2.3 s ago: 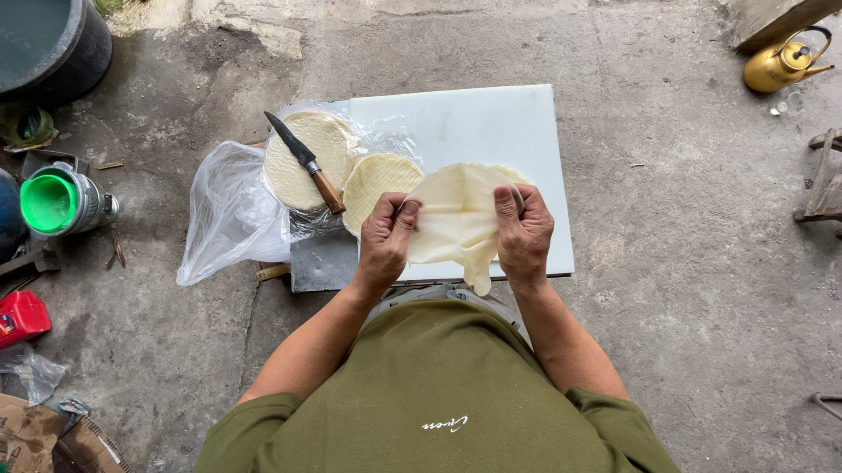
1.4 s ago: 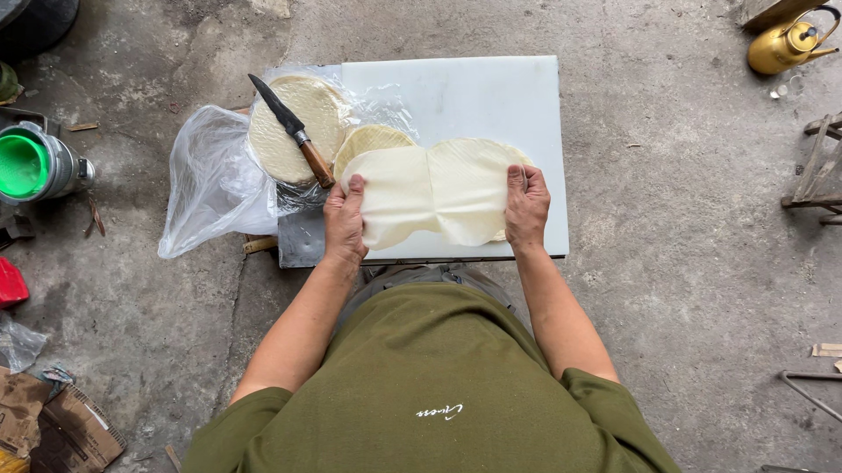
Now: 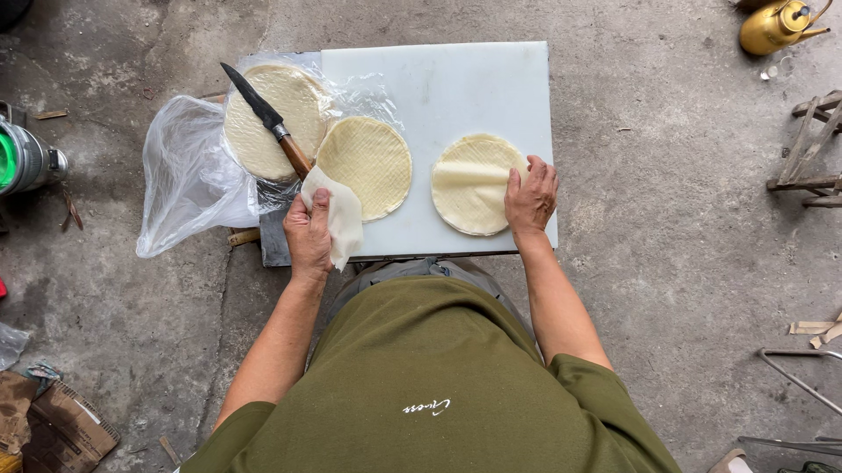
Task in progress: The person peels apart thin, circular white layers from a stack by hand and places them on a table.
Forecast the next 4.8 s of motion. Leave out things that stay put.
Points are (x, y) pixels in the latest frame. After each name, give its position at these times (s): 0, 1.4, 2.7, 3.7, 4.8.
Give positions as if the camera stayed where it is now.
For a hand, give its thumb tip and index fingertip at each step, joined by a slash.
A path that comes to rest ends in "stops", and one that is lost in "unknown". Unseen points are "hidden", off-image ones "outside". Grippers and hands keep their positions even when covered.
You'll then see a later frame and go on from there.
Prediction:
thin round white wrapper: (337, 214) (344, 223) (360, 223) (364, 223) (452, 204)
left hand: (320, 191)/(329, 190) (335, 200)/(343, 203) (349, 201)/(357, 201) (364, 200)/(372, 211) (415, 196)/(407, 192)
right hand: (514, 171)/(531, 158) (443, 194)/(453, 159) (465, 240)/(466, 233) (456, 240)/(461, 226) (477, 210)/(475, 215)

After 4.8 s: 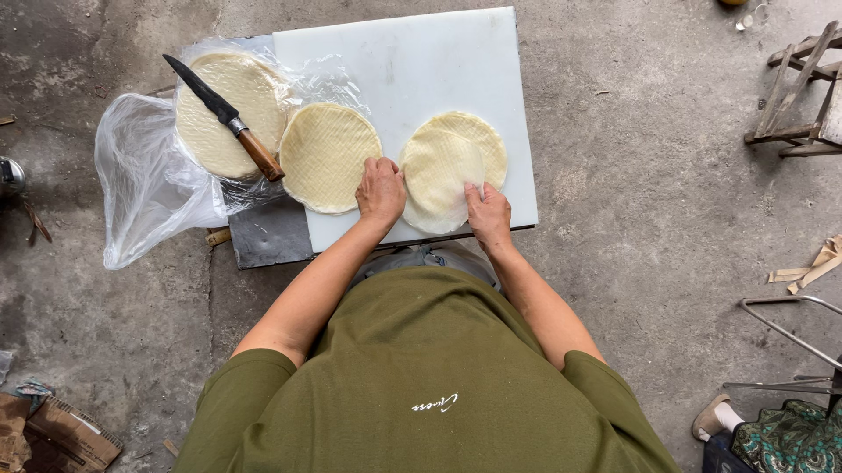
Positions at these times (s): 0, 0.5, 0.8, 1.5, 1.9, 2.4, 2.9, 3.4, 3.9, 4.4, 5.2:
thin round white wrapper: (441, 180) (457, 165) (458, 166) (460, 165) (458, 163) (459, 163) (453, 170) stops
small stack of round pale wrappers: (330, 158) (330, 158) (330, 158) (330, 158) (330, 158) (330, 158) (330, 158) (330, 161) (307, 180) (293, 196) (316, 201)
left hand: (402, 174)/(393, 171) (415, 154)/(405, 136) (417, 159)/(405, 140) (431, 180)/(428, 151) (408, 192)/(406, 179) (415, 214)/(422, 198) (425, 218)/(424, 186) (379, 186)/(375, 188) (365, 189)/(356, 182) (362, 195)/(354, 173) (362, 175)/(369, 188)
right hand: (467, 185)/(465, 190) (491, 174)/(489, 186) (494, 177)/(498, 187) (481, 181)/(506, 165) (439, 207)/(443, 192) (440, 213)/(442, 202) (434, 234)/(433, 196) (430, 205)/(433, 193) (374, 186)/(372, 175) (362, 202)/(362, 188) (381, 182)/(385, 186)

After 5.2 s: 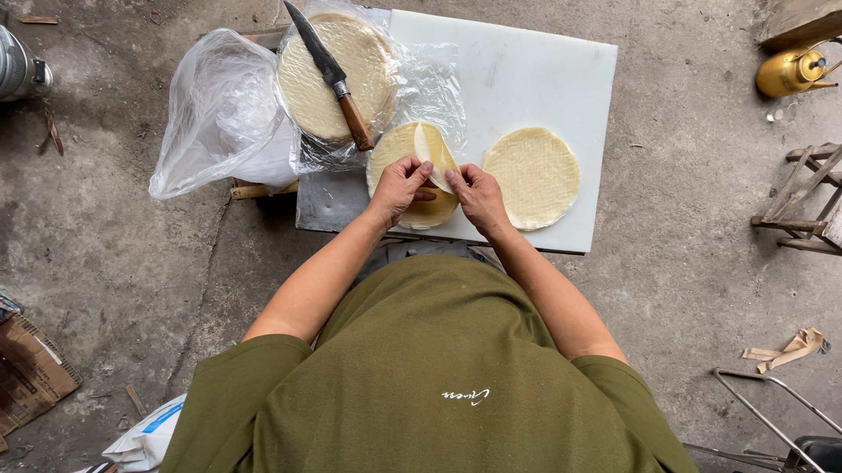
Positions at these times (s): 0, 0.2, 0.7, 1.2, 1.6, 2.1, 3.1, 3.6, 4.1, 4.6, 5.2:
small stack of round pale wrappers: (412, 175) (414, 175) (407, 181) (435, 204) (435, 173) (449, 177) (422, 183) (395, 186) (417, 195) (405, 200) (407, 201)
thin round white wrapper: hidden hidden hidden hidden hidden hidden (519, 173) (576, 197) (552, 175) (545, 176) (542, 177)
left hand: (429, 162)/(430, 175) (426, 169)/(426, 181) (435, 188)/(423, 195) (433, 170)/(433, 152) (422, 160)/(435, 160) (439, 173)/(433, 174) (378, 158)/(392, 157) (362, 154)/(375, 153) (384, 165)/(397, 164) (376, 174)/(389, 172) (382, 174)/(393, 170)
right hand: (447, 173)/(446, 178) (456, 166)/(459, 166) (437, 187)/(430, 165) (458, 192)/(440, 183) (463, 159)/(465, 151) (451, 163)/(453, 168) (549, 156)/(539, 157) (616, 174)/(607, 176) (502, 193)/(517, 171) (490, 191)/(495, 191) (554, 195)/(561, 197)

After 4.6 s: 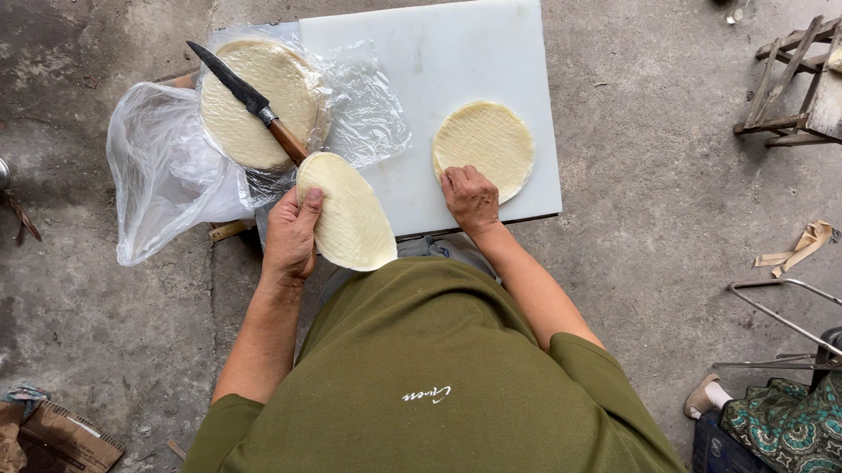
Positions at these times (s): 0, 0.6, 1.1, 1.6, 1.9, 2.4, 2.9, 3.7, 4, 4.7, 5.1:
small stack of round pale wrappers: (345, 212) (345, 212) (349, 209) (350, 209) (354, 210) (387, 188) (374, 213) (390, 204) (395, 195) (398, 196) (379, 205)
thin round white wrapper: hidden hidden hidden hidden hidden hidden hidden hidden (416, 182) (436, 170) (454, 186)
left hand: (314, 191)/(328, 185) (318, 190)/(331, 182) (324, 186)/(338, 179) (326, 186)/(341, 182) (335, 186)/(348, 188) (392, 214)/(390, 195) (344, 182)/(362, 188) (387, 198)/(395, 203) (385, 206)/(386, 212) (360, 176)/(379, 168) (332, 168)/(356, 165)
right hand: (444, 177)/(448, 175) (510, 164)/(518, 165) (510, 177)/(520, 182) (517, 178)/(521, 182) (521, 174)/(533, 177) (394, 187)/(389, 175) (380, 219)/(374, 198) (406, 195)/(391, 191) (414, 190)/(400, 187) (450, 165)/(435, 168) (490, 154)/(471, 153)

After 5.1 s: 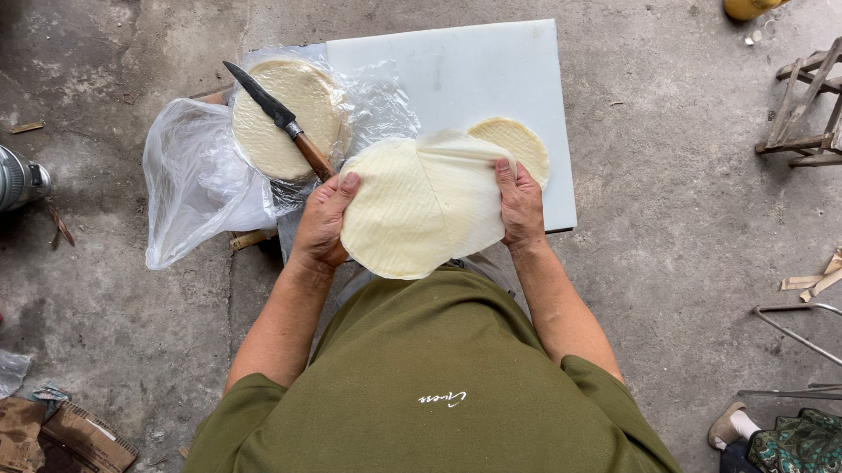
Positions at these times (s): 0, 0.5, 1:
small stack of round pale wrappers: (396, 209) (313, 193) (314, 200)
thin round white wrapper: (468, 192) (531, 186) (494, 162)
left hand: (352, 174)/(374, 171) (266, 170)/(290, 159) (267, 175)/(288, 163)
right hand: (504, 161)/(486, 161) (576, 161)/(560, 154) (460, 190)/(467, 179)

